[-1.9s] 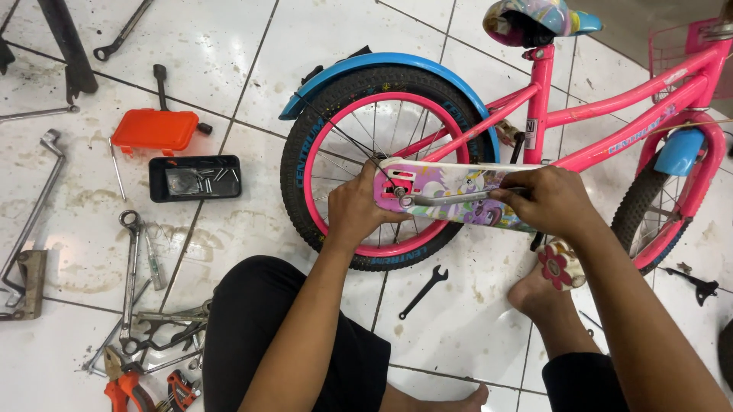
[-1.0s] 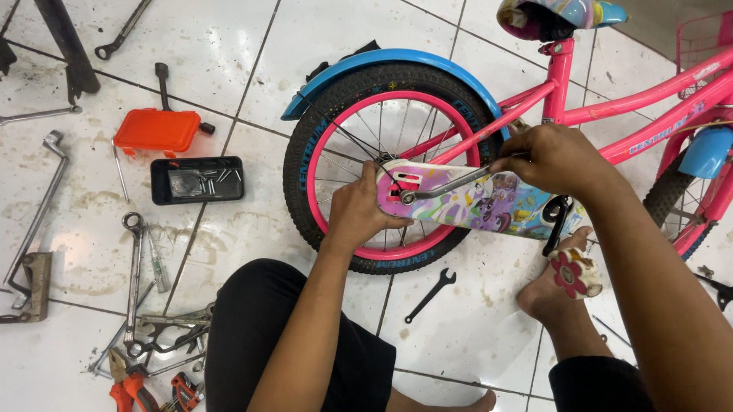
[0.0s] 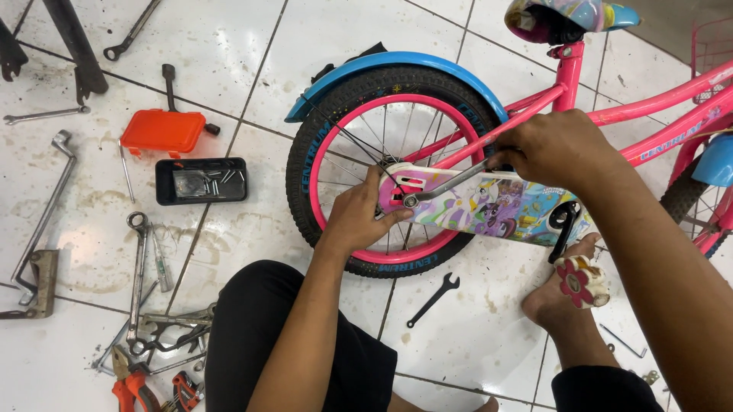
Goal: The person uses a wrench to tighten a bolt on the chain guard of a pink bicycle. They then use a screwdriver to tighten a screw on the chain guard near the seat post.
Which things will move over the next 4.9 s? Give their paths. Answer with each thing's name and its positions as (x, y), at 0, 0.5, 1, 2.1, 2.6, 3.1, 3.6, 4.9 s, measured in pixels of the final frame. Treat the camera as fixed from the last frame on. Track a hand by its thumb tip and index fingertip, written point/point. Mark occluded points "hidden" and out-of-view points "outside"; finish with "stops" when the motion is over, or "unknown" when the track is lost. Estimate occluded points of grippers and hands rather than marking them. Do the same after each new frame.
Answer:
silver offset ring wrench: (463, 177) (462, 176) (470, 192) (379, 244) (444, 236) (507, 234) (523, 295) (602, 329)
left hand: (414, 212)/(383, 174) (420, 238)/(384, 181) (421, 227)/(381, 177) (393, 211)/(371, 165) (407, 228)/(377, 167) (407, 245)/(399, 219) (534, 276)/(511, 260) (544, 293)/(541, 288)
right hand: (505, 153)/(502, 158) (495, 156)/(497, 152) (498, 186)/(502, 187) (578, 240)/(554, 247) (547, 247)/(538, 256) (480, 262)/(476, 273) (510, 325)/(507, 334) (593, 323)/(579, 316)

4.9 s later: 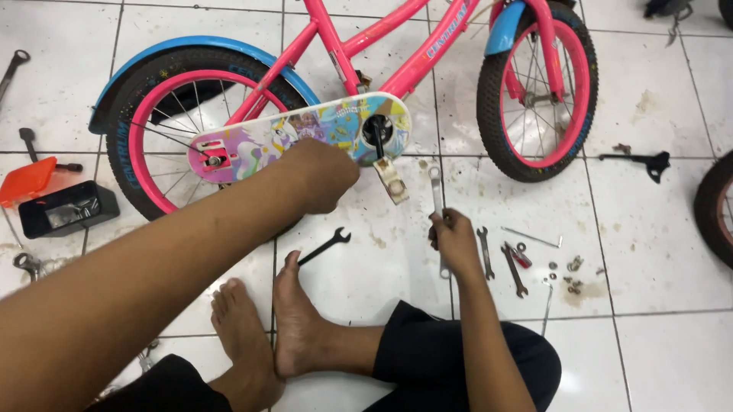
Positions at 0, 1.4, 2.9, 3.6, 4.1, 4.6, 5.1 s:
silver offset ring wrench: (440, 217) (394, 240) stops
pink children's bicycle: (340, 55) (351, 94) (354, 101) (356, 103) (358, 101) (360, 92) (360, 87)
left hand: (326, 193)/(329, 190) (342, 122)/(337, 117) (338, 116)/(335, 105) (332, 93)/(341, 74) (340, 103)/(343, 86) (336, 96)/(308, 12) (334, 98)/(294, 29)
right hand: (435, 216)/(431, 217) (391, 112)/(395, 108) (392, 92)/(397, 93) (393, 104)/(397, 102) (390, 99)/(393, 99) (380, 60)/(372, 44) (375, 61)/(376, 53)

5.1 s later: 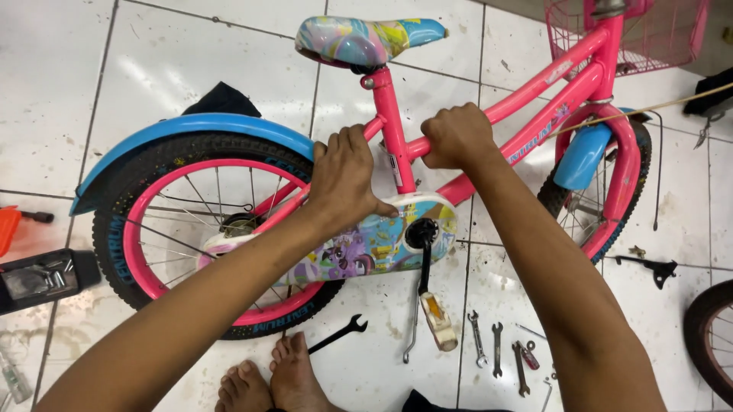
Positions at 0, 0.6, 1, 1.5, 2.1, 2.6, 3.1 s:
pink children's bicycle: (400, 153) (452, 188) (456, 262) (460, 300) (455, 286) (456, 283) (452, 280)
left hand: (394, 220)/(363, 133) (412, 261)/(425, 214) (409, 326)/(428, 311) (404, 335)/(413, 337) (408, 331)/(412, 327) (429, 324)/(413, 324) (422, 322)/(423, 307)
right hand: (434, 156)/(436, 143) (486, 177)/(511, 168) (501, 237)/(517, 243) (488, 364)/(502, 362) (467, 326)/(468, 317) (466, 324)/(469, 318) (514, 360)/(515, 352)

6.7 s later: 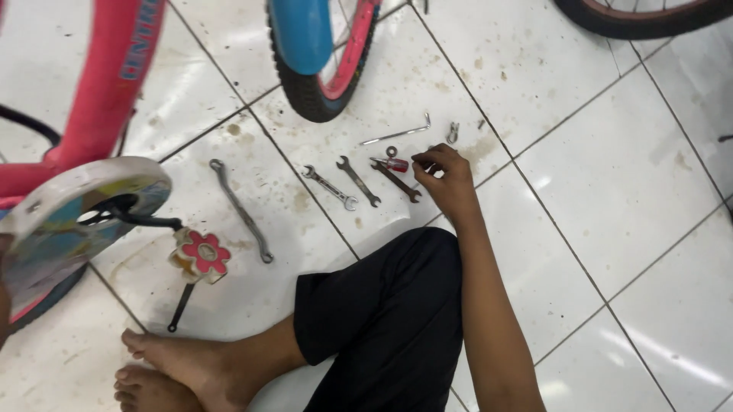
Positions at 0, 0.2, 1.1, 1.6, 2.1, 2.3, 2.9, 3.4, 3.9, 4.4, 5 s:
pink children's bicycle: (80, 149) (66, 151) outside outside outside outside outside outside outside stops
small metal screw: (413, 159) (368, 161) (12, 210) (24, 205) (33, 203) (43, 203) (50, 196) (32, 202) (28, 200) (32, 199) (36, 201)
right hand: (412, 168)/(410, 163) (367, 171)/(367, 160) outside outside (8, 229)/outside (11, 220)/(8, 215) (21, 218)/(28, 207) (2, 223)/outside outside/(1, 220) outside (53, 203)/(52, 201)

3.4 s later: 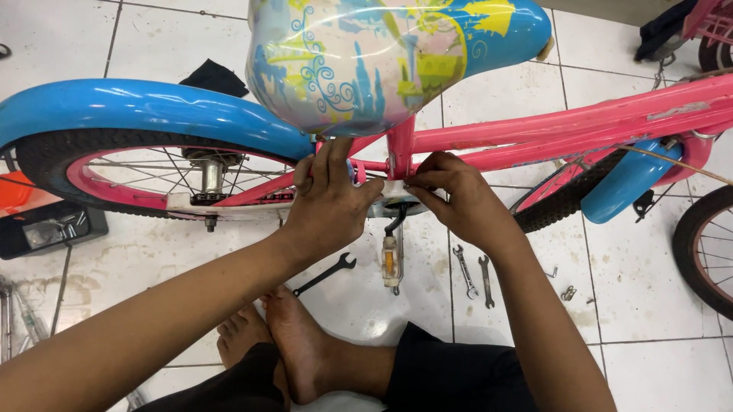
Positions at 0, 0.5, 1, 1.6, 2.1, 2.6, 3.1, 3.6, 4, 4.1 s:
stubby red screwdriver: (519, 287) (519, 287) (519, 287) (519, 287) (519, 287) (513, 279) (504, 268) (444, 184) (433, 183) (434, 183)
left hand: (381, 191)/(369, 186) (380, 189)/(372, 177) (379, 191)/(373, 178) (378, 190)/(374, 175) (381, 189)/(371, 177) (386, 182)/(371, 173) stops
right hand: (411, 192)/(407, 187) (412, 191)/(409, 189) (410, 189)/(408, 184) (444, 200)/(438, 197) (395, 283)/(410, 257) (513, 278)/(523, 264) (500, 283)/(509, 264) (443, 192)/(443, 166) (431, 193)/(429, 169) (431, 193)/(429, 169)

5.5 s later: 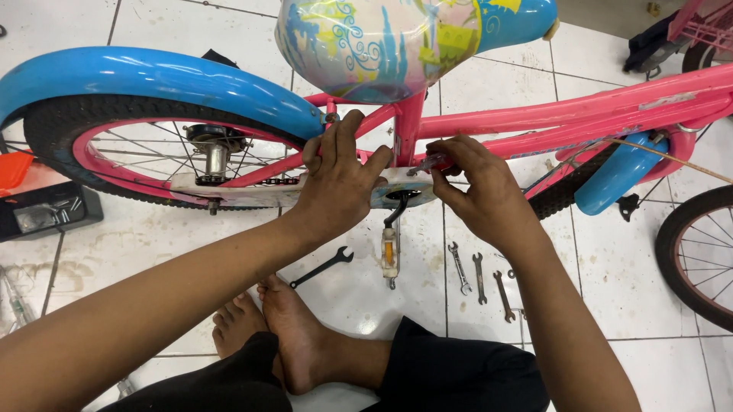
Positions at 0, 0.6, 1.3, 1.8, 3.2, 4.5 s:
stubby red screwdriver: (435, 162) (437, 163) (476, 191) hidden (448, 175) hidden
left hand: (381, 175)/(380, 157) (382, 175)/(380, 158) (380, 175)/(378, 158) (379, 176)/(379, 160) (381, 176)/(379, 159) (383, 182)/(378, 173)
right hand: (426, 173)/(426, 151) (428, 173)/(428, 149) (465, 176)/(451, 183) (413, 185)/(411, 173) (416, 174)/(409, 167) (415, 177)/(413, 173)

